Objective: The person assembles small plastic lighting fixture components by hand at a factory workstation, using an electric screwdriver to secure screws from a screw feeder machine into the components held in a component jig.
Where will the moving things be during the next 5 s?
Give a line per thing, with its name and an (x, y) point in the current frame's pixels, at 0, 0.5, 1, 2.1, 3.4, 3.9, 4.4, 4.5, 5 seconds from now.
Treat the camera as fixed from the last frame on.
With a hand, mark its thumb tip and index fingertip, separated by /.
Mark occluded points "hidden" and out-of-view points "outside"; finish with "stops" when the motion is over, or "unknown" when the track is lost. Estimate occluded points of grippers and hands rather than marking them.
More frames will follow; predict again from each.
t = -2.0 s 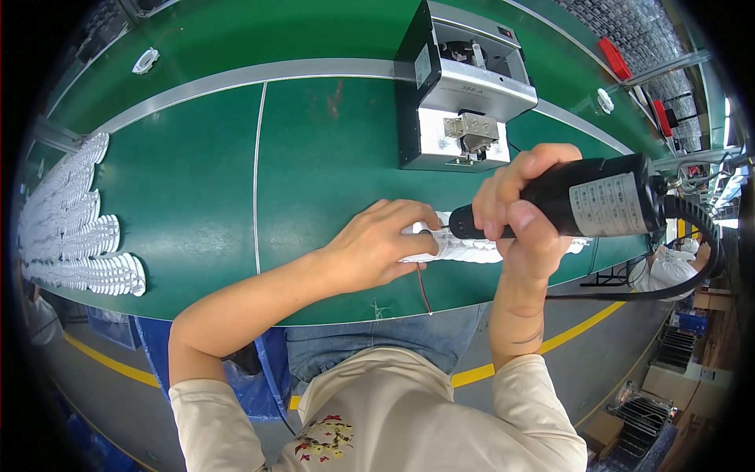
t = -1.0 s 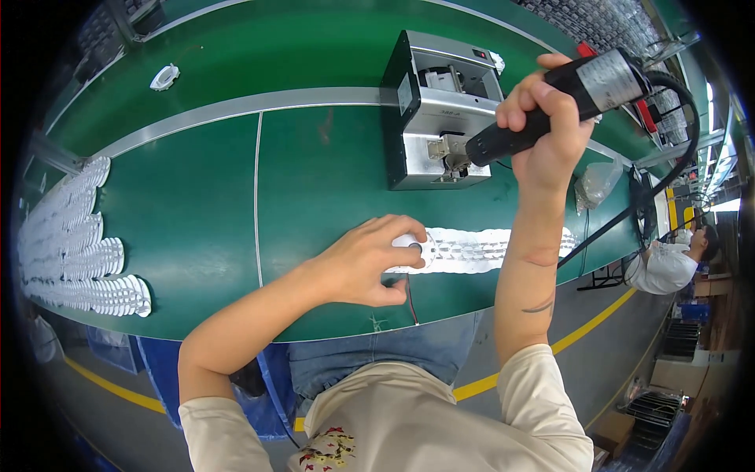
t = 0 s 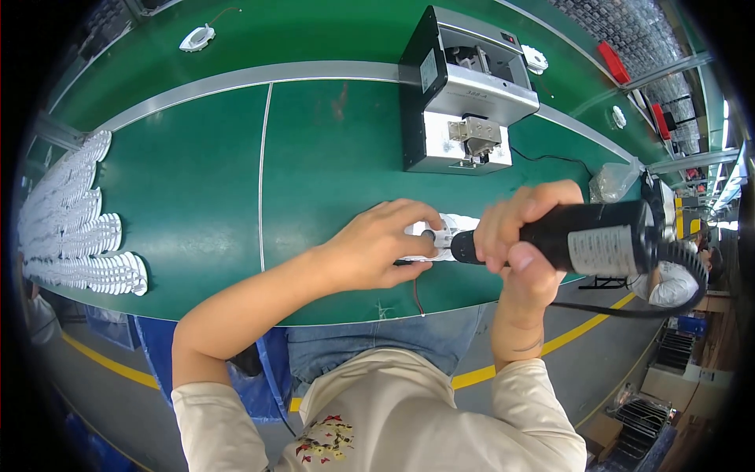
black electric screwdriver: (564, 240) (558, 243) (605, 231) (605, 236) (617, 232) (613, 124) (584, 102) (592, 140) (572, 196)
white round wired component: (425, 240) (422, 235) (346, 58) (562, 70) stops
white round wired component: (197, 39) (197, 39) (197, 39) (255, 169) (474, 236) (454, 237) (437, 232) stops
left hand: (423, 268)/(430, 257) (414, 268)/(430, 251) (338, 80)/(325, 48) (239, 193)/(238, 124) (427, 266)/(445, 251) (419, 262)/(441, 252) stops
right hand: (513, 253)/(533, 202) (495, 264)/(512, 212) (586, 245)/(596, 197) (583, 251)/(587, 204) (594, 248)/(597, 195) (598, 102)/(597, 67) (563, 92)/(561, 66) (571, 130)/(573, 96) (527, 202)/(543, 160)

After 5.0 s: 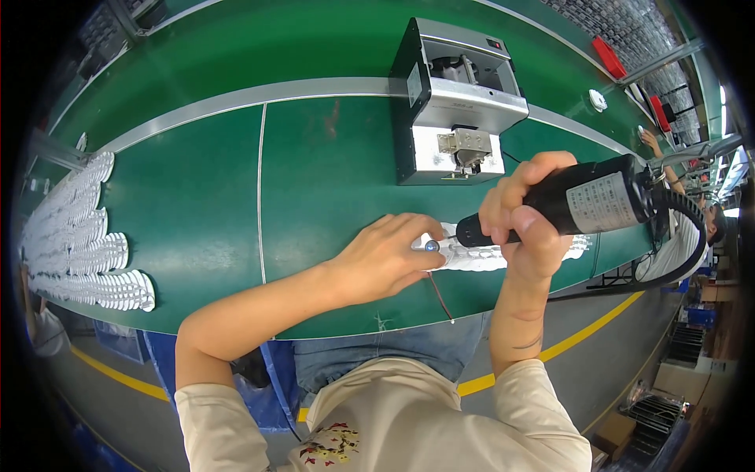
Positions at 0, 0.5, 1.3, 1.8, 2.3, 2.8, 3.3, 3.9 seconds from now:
black electric screwdriver: (564, 204) (555, 200) (582, 152) (564, 236) (557, 251) (605, 233) stops
white round wired component: (428, 247) (428, 246) (429, 245) (430, 247) (429, 247) (376, 218) (304, 26) (304, 26)
white round wired component: (81, 142) (81, 142) (81, 142) (81, 142) (81, 142) (81, 142) (81, 142) (134, 78)
left hand: (421, 275)/(437, 262) (420, 273)/(437, 262) (420, 274)/(437, 262) (420, 276)/(440, 262) (419, 277)/(436, 263) (365, 240)/(379, 202) (205, 93)/(169, 81) (150, 105)/(135, 101)
right hand: (517, 213)/(532, 168) (509, 216)/(521, 169) (563, 149)/(563, 110) (527, 249)/(540, 202) (510, 265)/(529, 220) (594, 256)/(602, 198) (589, 246)/(601, 201) (580, 250)/(596, 210)

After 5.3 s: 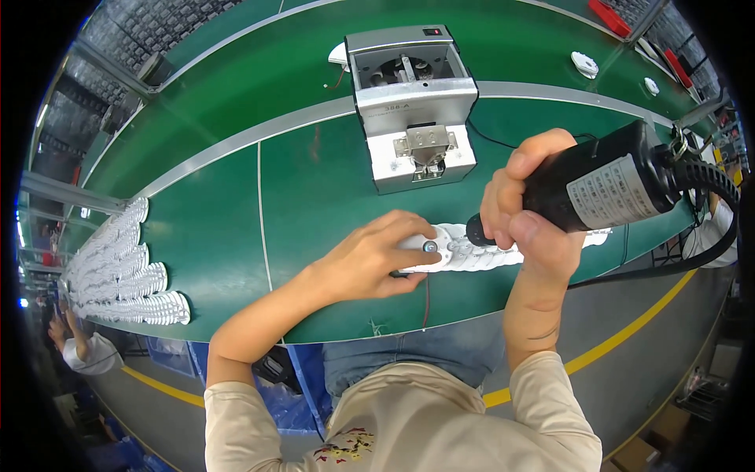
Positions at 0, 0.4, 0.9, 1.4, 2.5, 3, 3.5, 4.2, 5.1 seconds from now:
black electric screwdriver: (578, 189) (578, 145) (494, 53) (499, 185) (519, 64) (497, 111) (499, 228) (554, 229) (558, 210)
white round wired component: (426, 249) (425, 251) (403, 255) (408, 255) (414, 254) (419, 255) (425, 254) (384, 248) (323, 57)
white round wired component: hidden hidden hidden (109, 206) (109, 206) (109, 206) (109, 206) (109, 206) (176, 189)
left hand: (418, 275)/(439, 261) (425, 278)/(435, 260) (407, 281)/(414, 265) (410, 282)/(416, 268) (407, 281)/(415, 266) (409, 281)/(415, 266) (409, 281)/(418, 267) (355, 269)/(373, 234) (169, 154)/(158, 158)
right hand: (509, 221)/(515, 162) (535, 154)/(533, 87) (445, 60)/(444, 29) (448, 207)/(461, 142) (491, 57)/(481, 15) (464, 124)/(465, 73) (447, 253)/(464, 195) (524, 264)/(534, 175) (519, 248)/(551, 187)

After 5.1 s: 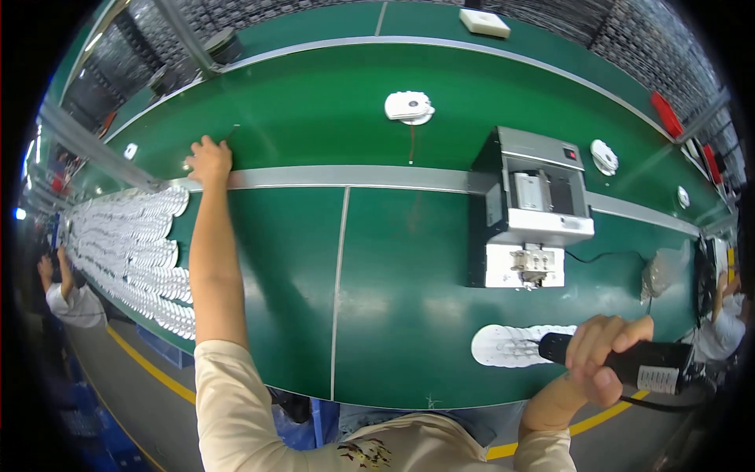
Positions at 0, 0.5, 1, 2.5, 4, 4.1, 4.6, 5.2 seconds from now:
black electric screwdriver: (623, 359) (629, 348) (637, 334) (659, 281) (579, 344) (579, 343) (638, 244) (585, 371)
white round wired component: (259, 226) (284, 220) (480, 358) (490, 355) (469, 346) stops
left hand: (222, 144)/(207, 143) (275, 208)/(291, 170) (415, 346)/(450, 330) (465, 362)/(476, 353) (461, 364)/(469, 357) stops
right hand: (591, 378)/(623, 340) (600, 361)/(619, 316) (586, 351)/(603, 310) (635, 274)/(646, 220) (518, 349)/(537, 312) (519, 352)/(539, 310) (620, 232)/(627, 192) (546, 380)/(571, 332)

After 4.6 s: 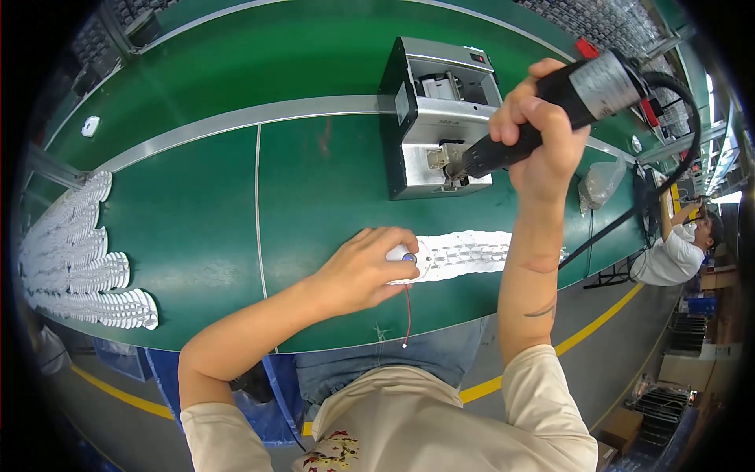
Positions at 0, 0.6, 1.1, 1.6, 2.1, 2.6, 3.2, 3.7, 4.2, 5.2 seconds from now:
black electric screwdriver: (557, 111) (538, 234) (527, 266) (581, 242) (579, 231) (505, 224) (558, 224) (583, 193) (584, 198) (591, 156)
white round wired component: (406, 261) (408, 260) (411, 262) (361, 241) (326, 50) stops
white round wired component: (90, 126) (90, 126) (90, 126) (90, 126) (90, 126) (90, 126) (77, 93) (364, 206) (389, 260) (398, 262)
left hand: (399, 288)/(409, 276) (402, 288)/(410, 277) (398, 291)/(414, 278) (345, 259)/(365, 229) (183, 108)/(153, 103) (142, 95)/(120, 93) (168, 96)/(149, 80) (356, 228)/(372, 197) (399, 283)/(413, 271) (401, 286)/(414, 274)
right hand: (534, 99)/(534, 67) (496, 254)/(508, 198) (461, 281)/(478, 235) (566, 265)/(574, 199) (562, 246)/(574, 203) (572, 242)/(584, 192) (568, 241)/(578, 198) (554, 201)/(559, 156) (535, 204)/(547, 165) (557, 135)/(555, 90)

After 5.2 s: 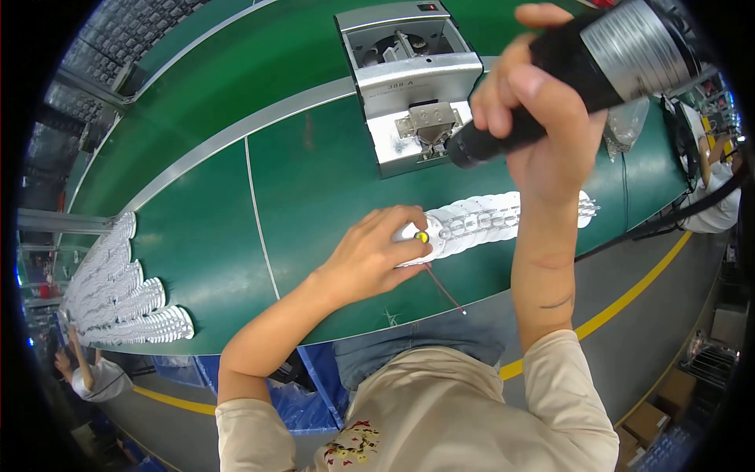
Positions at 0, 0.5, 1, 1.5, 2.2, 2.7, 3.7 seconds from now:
black electric screwdriver: (578, 80) (487, 32) (533, 183) (519, 176) (524, 41) (536, 121) (520, 215)
right hand: (518, 62)/(507, 9) (447, 29)/outside (494, 207)/(502, 122) (452, 203)/(460, 146) (492, 30)/outside (502, 132)/(497, 68) (463, 254)/(470, 186)

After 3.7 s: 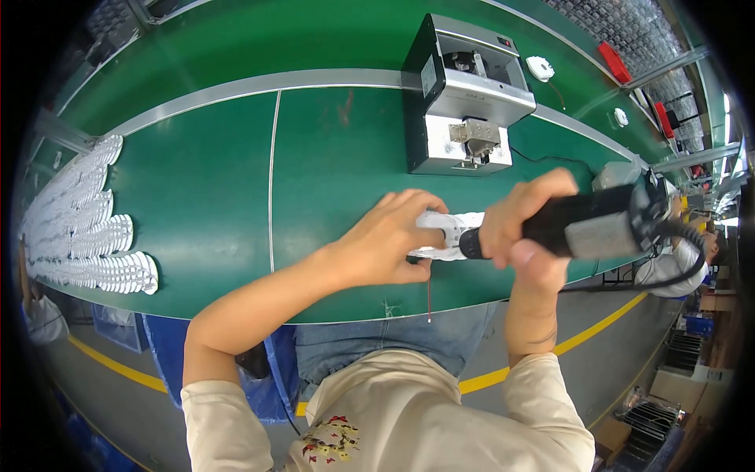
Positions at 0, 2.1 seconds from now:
white round wired component: (432, 236) (415, 34)
left hand: (421, 264)/(437, 247) (335, 291)/(333, 286)

